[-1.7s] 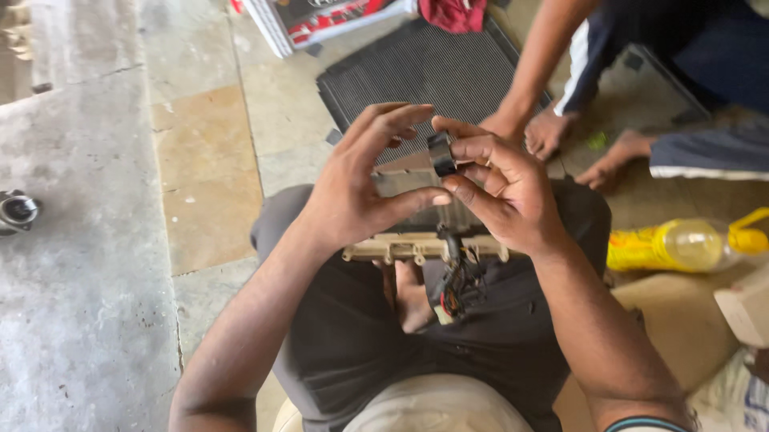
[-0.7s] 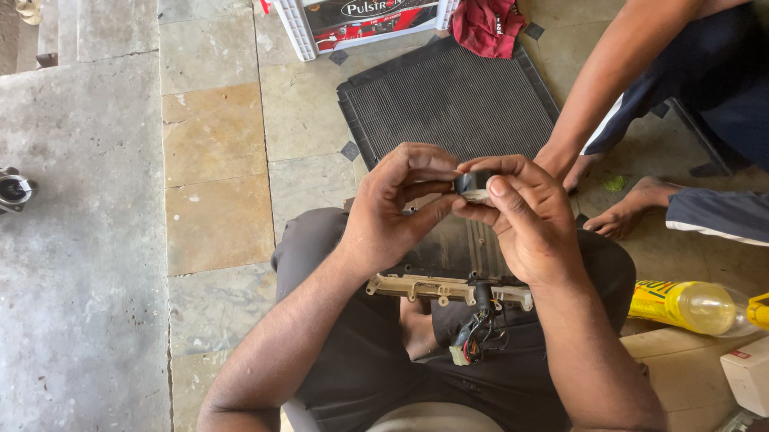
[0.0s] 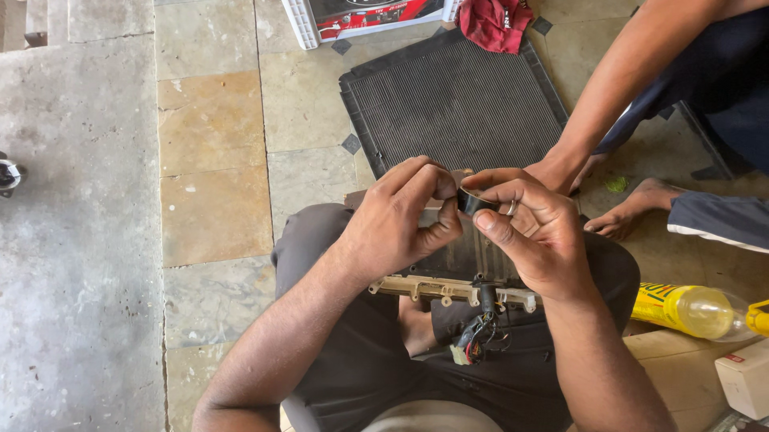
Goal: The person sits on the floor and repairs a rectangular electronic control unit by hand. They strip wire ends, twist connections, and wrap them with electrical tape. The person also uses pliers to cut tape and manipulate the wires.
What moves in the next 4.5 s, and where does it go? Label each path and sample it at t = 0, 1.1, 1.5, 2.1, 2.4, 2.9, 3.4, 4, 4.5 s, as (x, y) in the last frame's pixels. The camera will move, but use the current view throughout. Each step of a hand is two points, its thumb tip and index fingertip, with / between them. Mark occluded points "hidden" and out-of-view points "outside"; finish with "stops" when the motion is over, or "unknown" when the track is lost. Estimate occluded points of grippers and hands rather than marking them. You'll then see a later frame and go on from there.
black electrical tape roll: (476, 202) (460, 188) (478, 184) (472, 177) (484, 183) (474, 152) (676, 344) hidden hidden
control unit's wire harness with white connector: (479, 332) (479, 332) (479, 332) (479, 332) (479, 332) (479, 332) (479, 332) (479, 332) (506, 337)
left hand: (455, 207)/(444, 194) (415, 149)/(412, 148) (404, 138)/(403, 138) (409, 149)/(414, 133) (458, 182)/(449, 189) (451, 150)/(443, 153) (431, 137)/(420, 130) (520, 398)/(493, 348) outside/(505, 332)
right hand: (483, 219)/(476, 204) (465, 192)/(470, 206) (477, 180)/(498, 196) (468, 177)/(463, 152) (466, 189)/(458, 126) (456, 155)/(463, 152) (661, 350)/(610, 324) (607, 374)/(613, 353) (519, 382)/(534, 374)

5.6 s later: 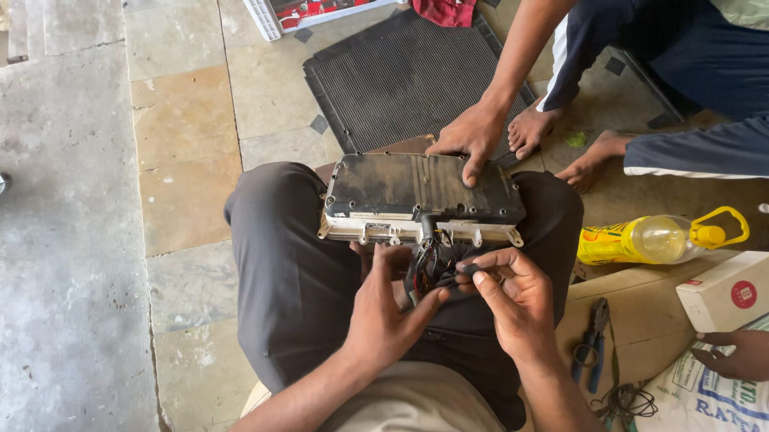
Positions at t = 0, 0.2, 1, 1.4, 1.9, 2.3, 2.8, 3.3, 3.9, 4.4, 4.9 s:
strip of black electrical tape: (461, 275) (464, 266) (464, 269) (459, 274) (452, 303) (393, 331) (440, 309) (483, 289) (474, 294) (469, 300) (472, 312)
control unit's wire harness with white connector: (428, 266) (429, 263) (430, 286) (426, 276) (432, 277) (430, 272) (426, 281) (439, 282) (440, 284) (439, 284) (449, 284)
left hand: (440, 292)/(404, 251) (443, 278)/(417, 245) (418, 265)/(433, 245) (405, 284)/(418, 266) (416, 302)/(440, 293) (423, 326)/(439, 300) (415, 314)/(437, 299) (417, 345)/(400, 293) (412, 338)/(405, 292) (408, 334)/(418, 300) (419, 332)/(423, 290)
right hand: (480, 276)/(479, 264) (474, 271)/(470, 253) (475, 271)/(467, 243) (468, 276)/(454, 248) (456, 310)/(454, 261) (395, 337)/(407, 284) (427, 328)/(425, 297) (488, 296)/(453, 270) (479, 297)/(448, 266) (478, 304)/(448, 266) (487, 302)/(454, 263)

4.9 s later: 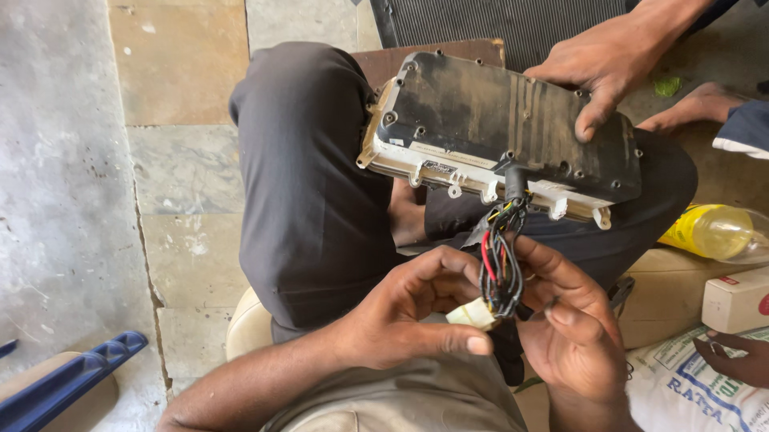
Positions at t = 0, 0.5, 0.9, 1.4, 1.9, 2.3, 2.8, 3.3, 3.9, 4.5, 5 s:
strip of black electrical tape: (529, 313) (481, 351) (471, 346) (433, 332) (537, 347) (536, 364) (536, 380) (531, 381) (534, 311) (465, 311) (449, 311)
control unit's wire harness with white connector: (499, 264) (502, 261) (488, 257) (484, 256) (492, 263) (519, 261) (527, 258) (525, 263) (496, 248) stops
left hand: (479, 347)/(487, 289) (480, 295)/(492, 294) (463, 287)/(477, 290) (472, 281)/(492, 280) (477, 291)/(499, 291) (513, 290)/(528, 285) (518, 283)/(544, 283) (518, 283)/(545, 286) (480, 275)/(500, 270) (492, 279)/(520, 266) (492, 287)/(511, 282)
right hand: (560, 313)/(513, 242) (489, 353)/(512, 241) (483, 356)/(504, 256) (442, 341)/(496, 254) (532, 335)/(535, 264) (550, 357)/(572, 340) (560, 361)/(579, 323) (569, 345)/(580, 308) (546, 312)/(540, 254) (471, 319)/(513, 248) (452, 324)/(494, 249)

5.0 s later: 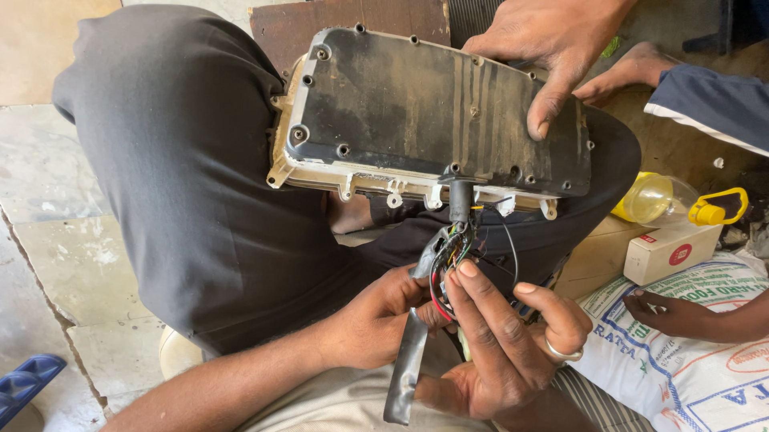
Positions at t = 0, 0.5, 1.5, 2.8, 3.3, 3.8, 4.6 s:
strip of black electrical tape: (406, 366) (529, 391) hidden hidden hidden hidden hidden
control unit's wire harness with white connector: (454, 274) (465, 288) (464, 291) (495, 276) (487, 280) (488, 275) (483, 259)
left hand: (452, 311)/(471, 299) (455, 312)/(481, 315) (452, 318)/(476, 327) (498, 323)/(513, 316) (476, 321)/(490, 315) (480, 356)/(479, 295) (483, 358)/(458, 271)
right hand: (410, 388)/(455, 277) (550, 354)/(564, 311) (627, 204)/(640, 188) (533, 366)/(528, 294) (516, 303)/(508, 297) (524, 309)/(505, 302) (515, 289)/(506, 269)

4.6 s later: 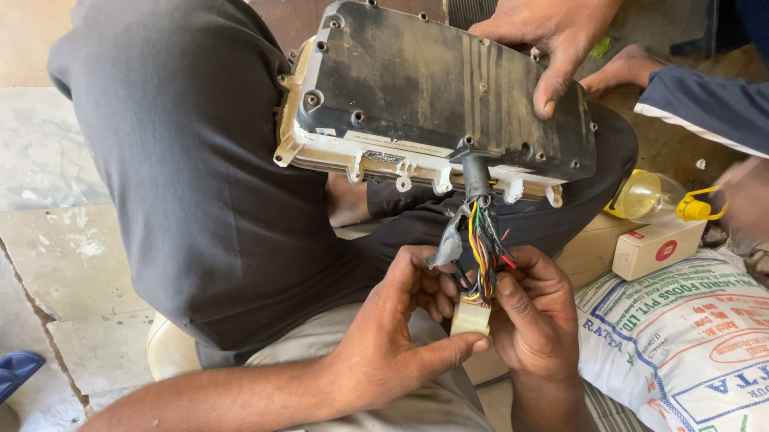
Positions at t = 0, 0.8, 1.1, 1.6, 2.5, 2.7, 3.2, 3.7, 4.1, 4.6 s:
control unit's wire harness with white connector: (479, 254) (447, 266) (436, 266) (436, 266) (448, 265) (446, 264) (449, 263) (449, 268) (447, 268) (443, 266)
left hand: (482, 351)/(455, 266) (412, 317)/(457, 279) (406, 288)/(435, 283) (410, 268)/(434, 266) (420, 273)/(446, 255) (423, 269)/(446, 255) (427, 264)/(450, 261) (425, 270)/(454, 253) (420, 269)/(449, 246) (419, 263)/(443, 244)
right hand: (510, 284)/(500, 265) (504, 312)/(483, 296) (458, 332)/(455, 317) (464, 325)/(452, 316) (469, 324)/(452, 304) (470, 334)/(458, 299) (476, 309)/(460, 300) (477, 314)/(457, 299) (447, 306)/(460, 295) (438, 317)/(446, 303)

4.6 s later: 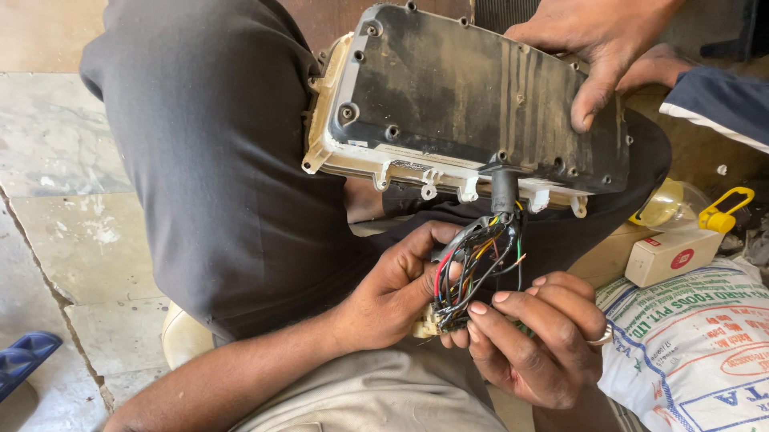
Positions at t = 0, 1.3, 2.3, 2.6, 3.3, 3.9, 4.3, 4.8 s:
control unit's wire harness with white connector: (475, 270) (477, 265) (485, 266) (486, 265) (495, 267) (485, 254) (486, 249) (487, 248)
left hand: (450, 266)/(474, 245) (454, 267)/(478, 267) (448, 310)/(455, 272) (466, 354)/(457, 304) (459, 350)/(456, 310) (449, 334)/(450, 280) (478, 302)/(415, 242) (503, 264)/(487, 212)
right hand: (468, 322)/(477, 309) (480, 314)/(490, 294) (498, 312)/(480, 276) (486, 315)/(486, 291) (490, 327)/(498, 301) (452, 285)/(488, 282) (500, 255)/(519, 238) (504, 251)/(521, 255)

